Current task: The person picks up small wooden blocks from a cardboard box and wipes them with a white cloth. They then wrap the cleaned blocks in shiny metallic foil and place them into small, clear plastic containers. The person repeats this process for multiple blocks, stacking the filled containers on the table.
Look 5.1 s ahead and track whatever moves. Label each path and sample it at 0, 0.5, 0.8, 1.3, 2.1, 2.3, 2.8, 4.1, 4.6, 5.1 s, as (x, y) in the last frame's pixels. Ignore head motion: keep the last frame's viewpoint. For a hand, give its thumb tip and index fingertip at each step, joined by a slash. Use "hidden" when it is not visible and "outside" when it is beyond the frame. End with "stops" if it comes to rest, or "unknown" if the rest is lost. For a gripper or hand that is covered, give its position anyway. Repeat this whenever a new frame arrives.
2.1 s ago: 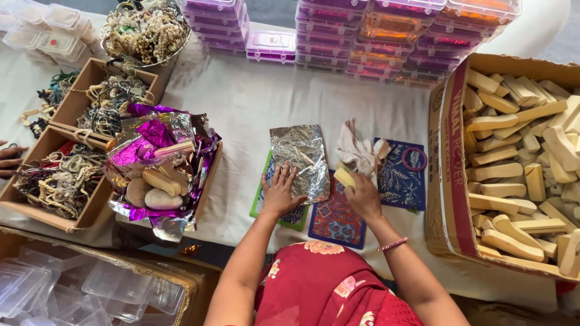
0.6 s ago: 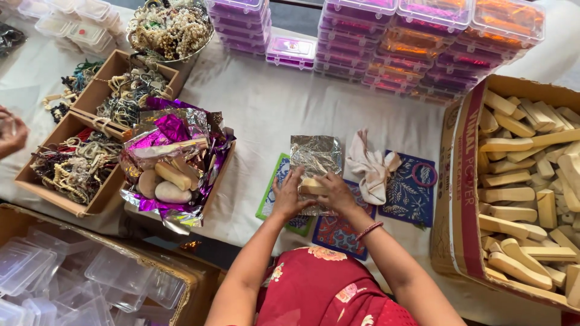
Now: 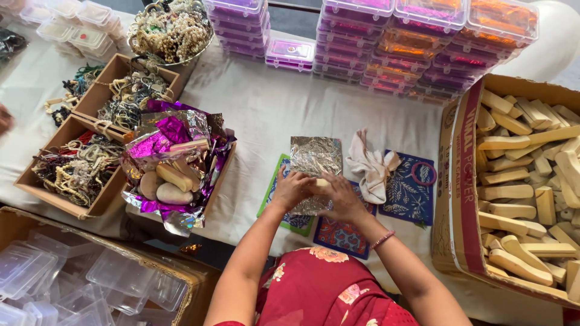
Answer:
silver and orange foil sheet: (315, 170) (317, 164) (318, 161) (319, 162) (318, 160) (316, 158) (315, 158) (318, 166) stops
left hand: (313, 195)/(315, 179) (310, 198)/(311, 183) (312, 194)/(310, 181) (311, 178)/(306, 175) (309, 178)/(306, 173) (308, 173)/(306, 171) (297, 163)/(292, 157) (319, 197)/(315, 184) (327, 186)/(314, 174) (316, 171)/(314, 166)
right hand: (317, 211)/(322, 177) (330, 195)/(331, 190) (330, 186)/(331, 178) (337, 169)/(333, 174) (325, 189)/(318, 177) (324, 181)/(316, 172) (321, 186)/(315, 174) (326, 193)/(321, 178) (323, 183)/(322, 177) (323, 174)/(319, 169)

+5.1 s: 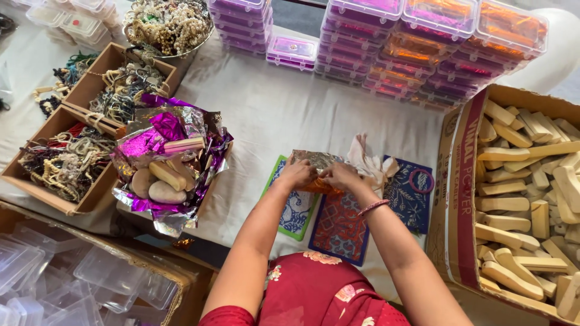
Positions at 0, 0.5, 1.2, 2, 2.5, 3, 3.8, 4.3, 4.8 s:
silver and orange foil sheet: (317, 170) (320, 173) (327, 179) (320, 181) (320, 185) (326, 191) (338, 194) (339, 200) (336, 199)
left hand: (316, 176)/(314, 171) (316, 176)/(314, 172) (313, 165)/(321, 145) (311, 184)/(314, 174) (311, 182)/(314, 180) (313, 186)/(317, 186) (207, 160)/(154, 150) unknown
right hand: (324, 181)/(320, 174) (324, 177)/(323, 146) (325, 175)/(327, 165) (328, 182)/(324, 176) (323, 190)/(322, 179) (330, 198)/(334, 190) (345, 196)/(339, 197) (346, 200)/(340, 201) (343, 201)/(338, 201)

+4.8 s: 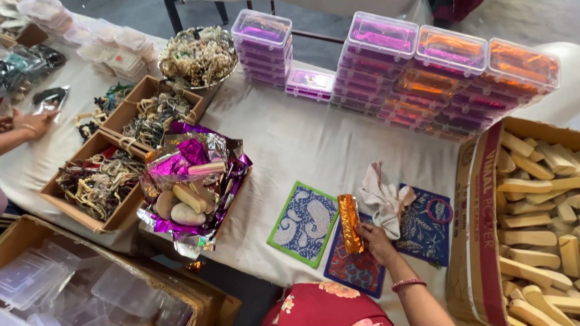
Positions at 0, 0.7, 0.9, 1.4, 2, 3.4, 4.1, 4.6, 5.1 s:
silver and orange foil sheet: (350, 224) (355, 215) (354, 214) (360, 205) (340, 200) (333, 188) (350, 144) (354, 153) (354, 153)
clear plastic container: hidden outside (89, 321) (277, 177) (340, 195) (334, 187) (350, 142) (355, 149) (355, 149)
right hand: (358, 226)/(352, 226) (361, 220)/(357, 219) (359, 219)/(355, 218) (367, 211)/(366, 209) (355, 207)/(354, 197) (344, 197)/(342, 179) (359, 165)/(362, 149) (507, 257)/(506, 242) (518, 257)/(523, 241)

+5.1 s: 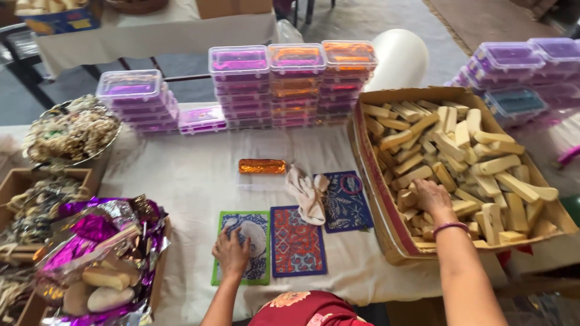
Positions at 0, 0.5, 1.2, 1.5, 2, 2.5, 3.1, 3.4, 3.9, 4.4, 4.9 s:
white cloth: (307, 193) (307, 193) (306, 199) (265, 233) (266, 230) (256, 242) (272, 226) (276, 226) (285, 219) (284, 216) (290, 211)
small wooden block: hidden hidden (260, 235) hidden hidden hidden hidden (274, 243) (268, 234) (270, 237) (274, 241)
left hand: (248, 239)/(237, 227) (266, 240)/(258, 230) (258, 226)/(259, 225) (267, 223)/(271, 217) (266, 223)/(276, 215) (260, 237)/(267, 226) (268, 232)/(282, 229) (269, 226)/(274, 218) (264, 225)/(273, 220) (267, 229)/(273, 222) (269, 232)/(279, 230)
right hand: (418, 196)/(415, 182) (404, 159)/(420, 148) (307, 209)/(306, 194) (266, 237)/(264, 225) (261, 235)/(260, 222) (250, 255)/(247, 243) (267, 244)/(265, 230) (274, 244)/(272, 234) (278, 234)/(278, 220) (280, 225)/(280, 214) (285, 212)/(284, 204)

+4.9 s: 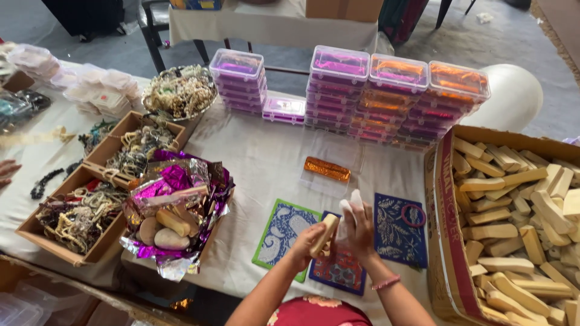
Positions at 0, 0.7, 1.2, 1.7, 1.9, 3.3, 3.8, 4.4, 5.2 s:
white cloth: (351, 212) (331, 224) (334, 220) (340, 215) (340, 221) (359, 230) (367, 216) (356, 206) (337, 227)
small wooden block: (324, 235) hidden hidden (329, 216) hidden (316, 220) stops
small wooden block: (327, 244) (327, 244) (327, 244) (327, 244) (327, 244) (337, 218) (358, 239) (351, 231) (351, 214)
left hand: (323, 225)/(331, 227) (330, 224)/(340, 220) (330, 216)/(338, 214) (326, 207)/(336, 203) (328, 222)/(339, 225) (336, 236)/(335, 228) (349, 235)/(352, 231) (342, 222)/(344, 216) (332, 219)/(346, 221)
right hand: (344, 211)/(345, 204) (318, 242)/(321, 234) (326, 230)/(328, 223) (337, 219)/(340, 211) (329, 232)/(330, 215) (346, 241)/(349, 226) (367, 218)/(366, 214) (357, 211)/(354, 207) (328, 236)/(330, 223)

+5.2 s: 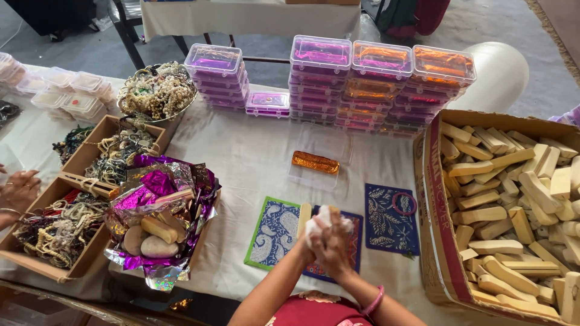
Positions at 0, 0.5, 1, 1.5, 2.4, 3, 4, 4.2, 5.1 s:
white cloth: (324, 225) (324, 229) (325, 229) (346, 214) (331, 221) (344, 206) (329, 225) (344, 203) (343, 199)
small wooden block: (304, 218) (304, 218) (304, 218) (304, 218) (304, 218) (304, 218) (312, 218) (330, 236) (330, 212)
small wooden block: (331, 217) (324, 217) (319, 209) (324, 223) (327, 228) (329, 232) (340, 249) (342, 253) (342, 253)
left hand: (320, 216)/(335, 217) (315, 211)/(329, 211) (314, 210)/(327, 209) (326, 216)/(334, 211) (323, 220)/(336, 221) (330, 219)/(335, 220) (313, 221)/(313, 211) (328, 221)/(337, 220) (328, 215)/(338, 210)
right hand: (315, 235)/(317, 222) (311, 236)/(313, 222) (323, 233)/(322, 217) (361, 193)/(355, 186) (325, 222)/(333, 205) (346, 205)/(345, 205) (327, 231)/(324, 216) (330, 207)/(335, 197) (331, 201)/(331, 189)

